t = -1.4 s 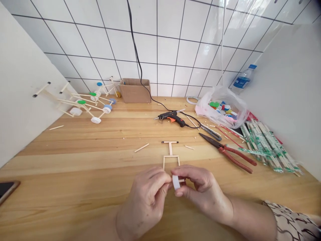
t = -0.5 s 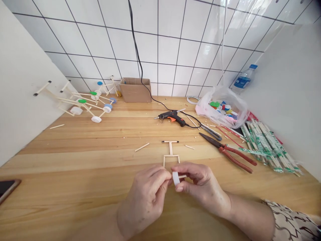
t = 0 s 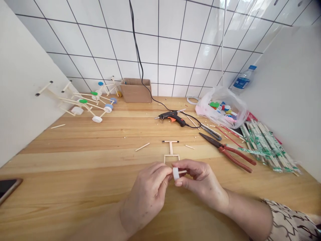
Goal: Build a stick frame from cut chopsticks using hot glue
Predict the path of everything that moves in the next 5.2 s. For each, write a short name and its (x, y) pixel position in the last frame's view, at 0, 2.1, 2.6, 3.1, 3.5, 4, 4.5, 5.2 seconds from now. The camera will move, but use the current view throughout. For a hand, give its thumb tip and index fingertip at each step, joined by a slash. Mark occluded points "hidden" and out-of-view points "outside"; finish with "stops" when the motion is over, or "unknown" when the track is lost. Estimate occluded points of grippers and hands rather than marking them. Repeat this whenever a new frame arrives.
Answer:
white bottle cap: (176, 174) (174, 174) (175, 174) (175, 173) (175, 173) (172, 167) stops
white bottle cap: hidden hidden hidden (226, 103) (209, 131) (189, 158) (179, 166) (177, 165)
short wooden axle stick: (181, 172) (179, 172) (180, 171) (180, 171) (180, 170) (177, 164) (176, 166) (174, 165)

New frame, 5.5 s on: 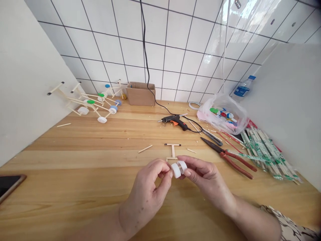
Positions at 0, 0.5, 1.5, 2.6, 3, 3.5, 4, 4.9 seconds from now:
white bottle cap: (176, 171) (176, 172) (176, 181) (178, 187) (177, 174) (177, 175) (176, 179) (177, 171)
white bottle cap: (183, 167) (185, 170) (185, 180) (185, 187) (183, 173) (183, 174) (182, 178) (183, 170)
short wooden axle stick: (180, 168) (179, 171) (172, 180) (174, 185) (173, 174) (173, 176) (179, 178) (178, 170)
left hand: (169, 171)/(171, 181) (171, 170)/(172, 179) (171, 179)/(175, 189) (171, 184)/(178, 194) (172, 172)/(175, 177) (176, 179)/(184, 169) (177, 184)/(183, 174) (171, 171)/(175, 174)
right hand: (184, 172)/(178, 158) (184, 177)/(179, 160) (184, 188)/(178, 174) (185, 199)/(179, 179) (182, 176)/(176, 170) (183, 179)/(178, 172) (182, 184)/(177, 177) (180, 177)/(177, 162)

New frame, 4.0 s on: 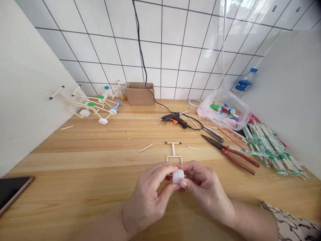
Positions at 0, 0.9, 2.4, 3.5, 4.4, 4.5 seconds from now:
white bottle cap: (176, 177) (177, 169) (177, 175) stops
white bottle cap: (181, 175) (182, 168) (183, 174) stops
short wooden axle stick: (179, 176) (177, 168) (180, 174) (178, 173) (182, 173) (181, 173)
left hand: (177, 181)/(182, 172) (170, 169)/(175, 172) (170, 173)/(171, 184) (170, 173)/(173, 181) (177, 181)/(182, 166) (176, 181)/(180, 168)
right hand: (180, 182)/(177, 175) (180, 175)/(176, 160) (181, 183)/(176, 167) (183, 180)/(174, 172) (184, 180)/(173, 170) (185, 182)/(173, 174)

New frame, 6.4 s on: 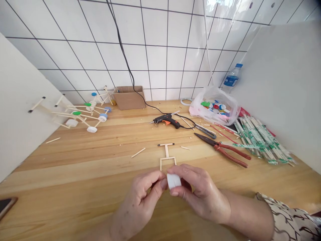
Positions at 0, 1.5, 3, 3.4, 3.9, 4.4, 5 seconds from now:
white bottle cap: (171, 181) (170, 181) (168, 174) (168, 175) (166, 172) (165, 172) (165, 177)
white bottle cap: (177, 181) (178, 180) (174, 174) (173, 176) (172, 172) (171, 171) (171, 176)
left hand: (166, 180)/(164, 197) (166, 181)/(164, 197) (169, 180)/(171, 170) (171, 179)/(173, 172) (169, 178)/(171, 170) (167, 175)/(168, 167) (170, 183)/(173, 167)
right hand: (172, 194)/(167, 174) (171, 194)/(165, 176) (170, 182)/(168, 172) (171, 184)/(169, 176) (171, 180)/(169, 172) (174, 172)/(175, 175) (171, 172)/(176, 178)

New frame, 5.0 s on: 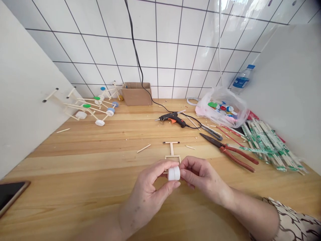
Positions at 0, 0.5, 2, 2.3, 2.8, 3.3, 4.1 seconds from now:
white bottle cap: (172, 174) (170, 175) (174, 176) (174, 177) (177, 162) (173, 177) (173, 176)
white bottle cap: (177, 173) (177, 175) (180, 176) (180, 178) (183, 161) (178, 176) (178, 175)
short wooden axle stick: (172, 173) (171, 175) (175, 176) (176, 177) (178, 161) (179, 166) (181, 174)
left hand: (176, 181)/(179, 165) (177, 180)/(180, 170) (173, 181)/(178, 172) (171, 183)/(179, 175) (172, 173)/(171, 154) (176, 180)/(180, 169) (176, 179)/(180, 169)
right hand: (178, 170)/(182, 176) (179, 175)/(183, 181) (178, 182)/(173, 173) (178, 183)/(173, 178) (183, 164)/(177, 162) (177, 176)/(172, 177) (178, 180)/(174, 175)

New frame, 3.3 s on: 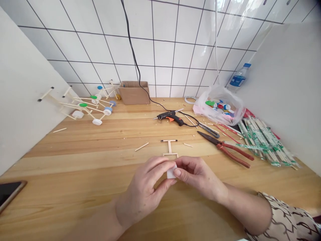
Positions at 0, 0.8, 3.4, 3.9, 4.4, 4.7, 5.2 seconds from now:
white bottle cap: (170, 173) (169, 172) (193, 138) (194, 138) (197, 138) (198, 136) (198, 134)
white bottle cap: (175, 172) (175, 171) (196, 138) (197, 138) (201, 138) (201, 138) (202, 135)
short wooden axle stick: (176, 163) (178, 170) (193, 137) (195, 137) (198, 137) (199, 137) (200, 134)
right hand: (173, 172)/(169, 173) (174, 176)/(171, 172) (198, 142)/(196, 137) (198, 141)/(197, 137) (201, 140)/(200, 137) (200, 142)/(200, 133) (185, 171)/(185, 166)

